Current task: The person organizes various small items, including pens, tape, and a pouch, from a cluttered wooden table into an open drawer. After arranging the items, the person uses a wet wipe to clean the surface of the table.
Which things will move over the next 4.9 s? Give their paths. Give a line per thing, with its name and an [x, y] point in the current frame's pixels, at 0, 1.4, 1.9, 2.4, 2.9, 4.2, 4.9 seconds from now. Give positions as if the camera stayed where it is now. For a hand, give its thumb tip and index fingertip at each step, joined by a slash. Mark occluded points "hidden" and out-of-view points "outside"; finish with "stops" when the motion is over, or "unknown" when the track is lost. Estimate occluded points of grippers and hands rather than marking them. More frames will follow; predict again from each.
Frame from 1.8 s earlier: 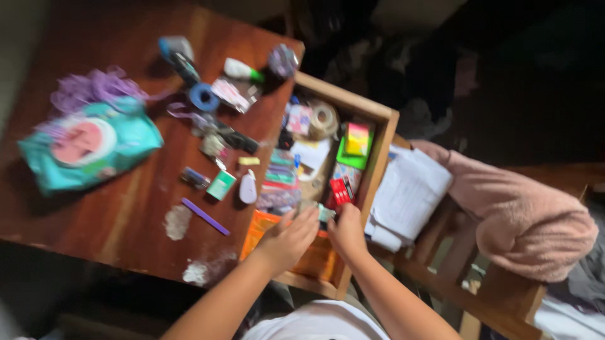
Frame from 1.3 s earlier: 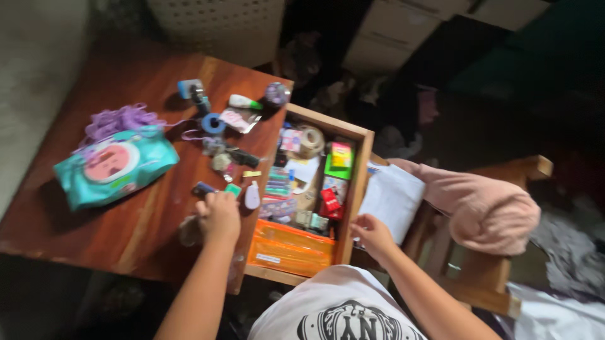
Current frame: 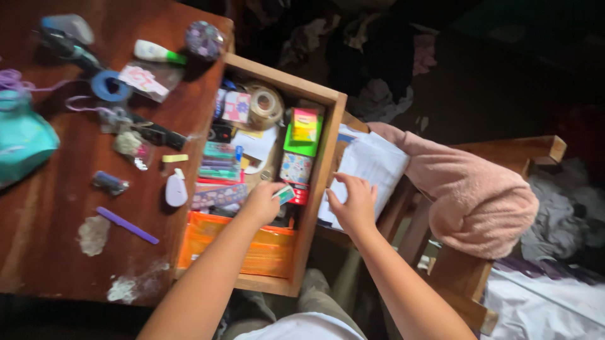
small dark blue wrapped bundle: [111, 183] [102, 171] [108, 169] [235, 224] hidden hidden hidden
purple yarn: [11, 82] [11, 82] [11, 82] [11, 82] [11, 82] outside [28, 84]
clear packet of small rings: [115, 119] [115, 119] [115, 119] [115, 119] [115, 119] [241, 161] [79, 177]
clear packet with cream and pink charms: [132, 148] [132, 148] [132, 148] [132, 148] [138, 148] [243, 164] [70, 188]
flat black strip: [163, 135] [163, 135] [163, 135] [163, 135] [163, 135] [226, 217] [51, 241]
left hand: [277, 197]/[282, 186] [121, 186]/[111, 175] [117, 176]/[103, 157] [224, 237]/[230, 211] [122, 144]/[128, 132] [243, 180]/[247, 162] [74, 196]/[35, 142]
right hand: [327, 195]/[334, 177] [279, 214]/[282, 199] [279, 211]/[279, 201] [239, 225]/[238, 223] [263, 175]/[274, 171] [227, 226]/[247, 195] [132, 140]/[77, 103]

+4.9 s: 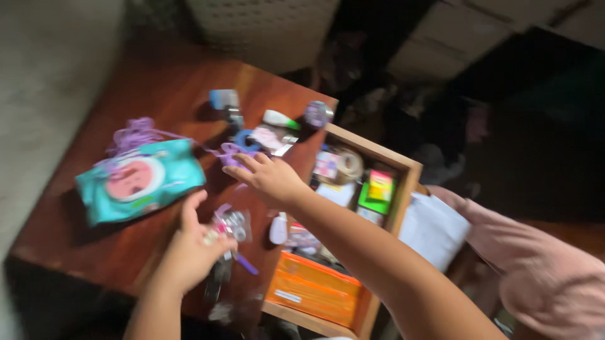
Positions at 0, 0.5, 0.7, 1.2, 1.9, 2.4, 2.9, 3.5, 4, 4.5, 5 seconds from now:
purple yarn: [180, 146] [133, 132] [140, 120] [306, 183] [419, 246] [382, 259] [381, 231] [337, 232] [343, 240] [340, 229] [340, 229]
clear packet of small rings: [235, 225] [183, 231] [193, 241] [203, 244] [391, 290] [348, 297] [311, 304] [321, 330] [321, 261] [355, 251] [363, 210]
clear packet with cream and pink charms: [216, 231] [165, 243] [185, 256] [182, 254] hidden hidden [301, 309] [305, 330] [309, 276] [340, 249] [328, 218]
flat black strip: [217, 276] [193, 283] [197, 293] hidden hidden hidden hidden hidden [326, 310] [345, 286] [337, 252]
left hand: [233, 240]/[207, 196] [186, 248]/[154, 229] [195, 259]/[159, 236] [197, 267]/[175, 217] [391, 313]/[400, 298] [367, 272]/[367, 267] [306, 324]/[310, 301] outside/[314, 319] [325, 281]/[319, 268] [351, 259]/[345, 248] [339, 223]/[333, 215]
right hand: [263, 195]/[234, 167] [126, 127]/[123, 115] [144, 145]/[123, 130] [316, 163]/[302, 162] [441, 230]/[421, 227] [388, 245]/[384, 261] [381, 239]/[382, 228] [351, 236]/[349, 224] [359, 253]/[346, 229] [361, 255]/[358, 255] [370, 204]/[371, 202]

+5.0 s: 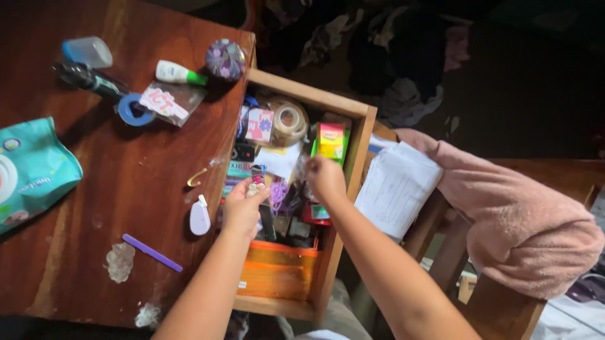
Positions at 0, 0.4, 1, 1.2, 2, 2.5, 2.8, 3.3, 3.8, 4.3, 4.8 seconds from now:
clear packet of small rings: [305, 168] [309, 119] [319, 120] [328, 119] stops
clear packet with cream and pink charms: [256, 184] [252, 198] [267, 187] [299, 183] [288, 217] [279, 224] [279, 224] [279, 224] [279, 224] [279, 224] hidden
flat black strip: [268, 222] [266, 234] [274, 222] [286, 223] hidden hidden hidden hidden hidden hidden hidden
blue tape roll: [137, 110] [137, 110] [137, 110] [137, 110] [137, 110] [137, 110] [140, 100] [130, 185] [132, 205] [218, 243] [288, 246]
clear packet with pink ICT sticker: [171, 102] [171, 102] [171, 102] [171, 102] [171, 102] [171, 102] [171, 102] [169, 105] [273, 143] [305, 264] [310, 275]
left hand: [269, 189]/[263, 179] [262, 201]/[257, 193] [270, 194]/[268, 178] [295, 195]/[291, 178] [270, 241]/[268, 239] [176, 157]/[179, 146] [139, 118]/[129, 101] [143, 195]/[128, 191] [149, 214]/[130, 214] [231, 252]/[218, 253] [285, 260]/[274, 243]
right hand: [308, 162]/[310, 160] [311, 118]/[314, 117] [309, 124]/[323, 116] [299, 187]/[296, 182] [292, 234]/[292, 227] [283, 229]/[286, 203] [275, 227]/[275, 217] [181, 142]/[173, 106] [289, 154]/[286, 133] [311, 255]/[300, 244] [311, 225]/[290, 220]

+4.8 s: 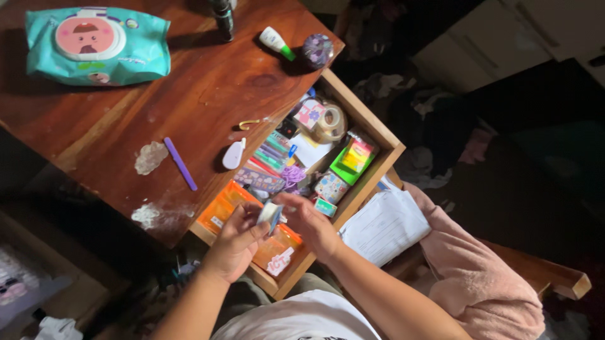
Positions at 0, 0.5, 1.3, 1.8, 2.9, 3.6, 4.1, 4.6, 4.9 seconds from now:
blue tape roll: [270, 217] [272, 192] [272, 212] [304, 175] hidden hidden [288, 185] stops
round purple floral tin: [318, 50] [318, 50] [318, 50] [318, 50] [308, 160] [299, 173] [285, 161] stops
white glue bottle with green cap: [276, 43] [276, 43] [276, 43] [276, 43] [276, 43] [276, 43] [261, 38] [299, 82] [301, 141]
translucent container with blue lid: outside outside outside outside outside outside outside outside [240, 134]
left hand: [264, 225]/[261, 207] [263, 193]/[273, 185] [287, 221]/[273, 207] [291, 204]/[292, 190] [294, 198]/[295, 192] [303, 216]/[301, 210] outside outside [226, 144]/[236, 119]
right hand: [301, 209]/[284, 198] [283, 229]/[283, 228] [288, 217]/[282, 206] [306, 174]/[304, 164] [307, 177]/[309, 145] [299, 180]/[291, 157] [269, 57]/[272, 42] [304, 103]/[311, 91] [311, 162]/[313, 154]

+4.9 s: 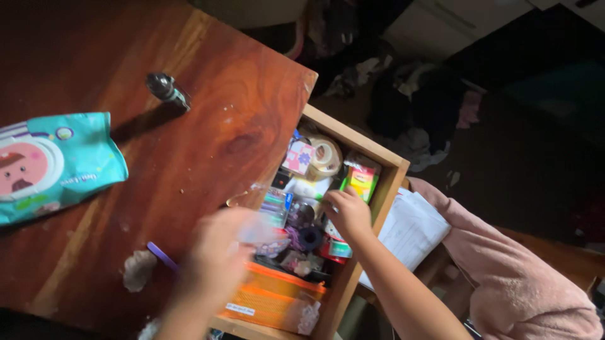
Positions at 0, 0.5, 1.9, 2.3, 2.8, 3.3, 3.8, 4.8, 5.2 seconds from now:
white glue bottle with green cap: [308, 190] [289, 183] stops
translucent container with blue lid: [257, 229] [332, 202] [310, 197] stops
lilac correction tape dispenser: [237, 237] [237, 237] [326, 220] [307, 219] stops
purple nail file: [164, 257] [164, 257] [300, 240] [295, 244] [295, 244] [295, 244] [295, 244] [295, 244] hidden
small black bottle: [168, 91] [168, 91] [168, 91] [168, 91] [156, 82] [324, 190] [398, 238] [367, 290] [345, 326]
left hand: [247, 246]/[249, 220] [338, 217]/[324, 199] [307, 252]/[310, 250] [245, 281]/[231, 255] [165, 99]/[117, 43] [328, 242]/[340, 227] [374, 302]/[377, 280] [304, 306]/[307, 292] [228, 329]/[228, 317]
right hand: [325, 208]/[325, 200] [357, 201]/[359, 190] [334, 239]/[336, 226] [369, 245]/[367, 218] [370, 252]/[398, 229] [351, 289]/[373, 257] [393, 236]/[408, 235] [402, 211]/[427, 198] [260, 213]/[250, 194]

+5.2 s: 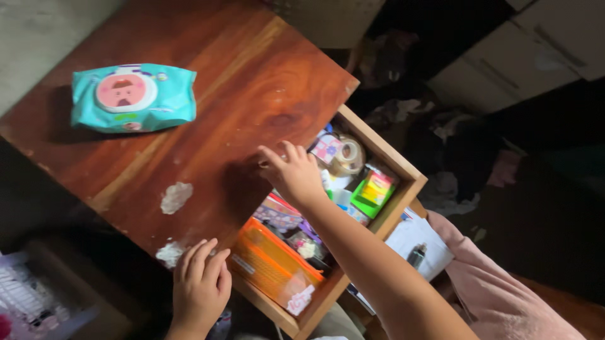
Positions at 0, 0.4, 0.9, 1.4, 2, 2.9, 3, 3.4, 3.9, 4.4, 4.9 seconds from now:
teal wet wipes pack: [133, 97] [133, 97] [133, 97] [113, 106] [162, 202] [176, 225] [173, 224] [179, 224] [179, 226] [179, 225] [172, 230]
white wet wipe: hidden hidden hidden hidden hidden hidden hidden hidden [139, 224] [164, 215] [258, 290]
left hand: [224, 264]/[226, 252] [111, 268]/[107, 259] [44, 257]/[21, 247] [82, 106]/[45, 62] [105, 261]/[101, 259] [140, 228]/[136, 223] [134, 222]/[136, 219] [145, 229]/[142, 231] [136, 231]/[137, 232] [136, 225]/[141, 224] [135, 256]/[124, 225]
right hand: [273, 175]/[268, 156] [238, 289]/[232, 287] [211, 303]/[199, 292] [288, 275]/[291, 268] [175, 236]/[177, 228] [138, 231]/[137, 225] [154, 228]/[153, 221] [148, 240]/[155, 235] [145, 244]/[146, 240] [184, 217]/[188, 212] [297, 266]/[284, 254]

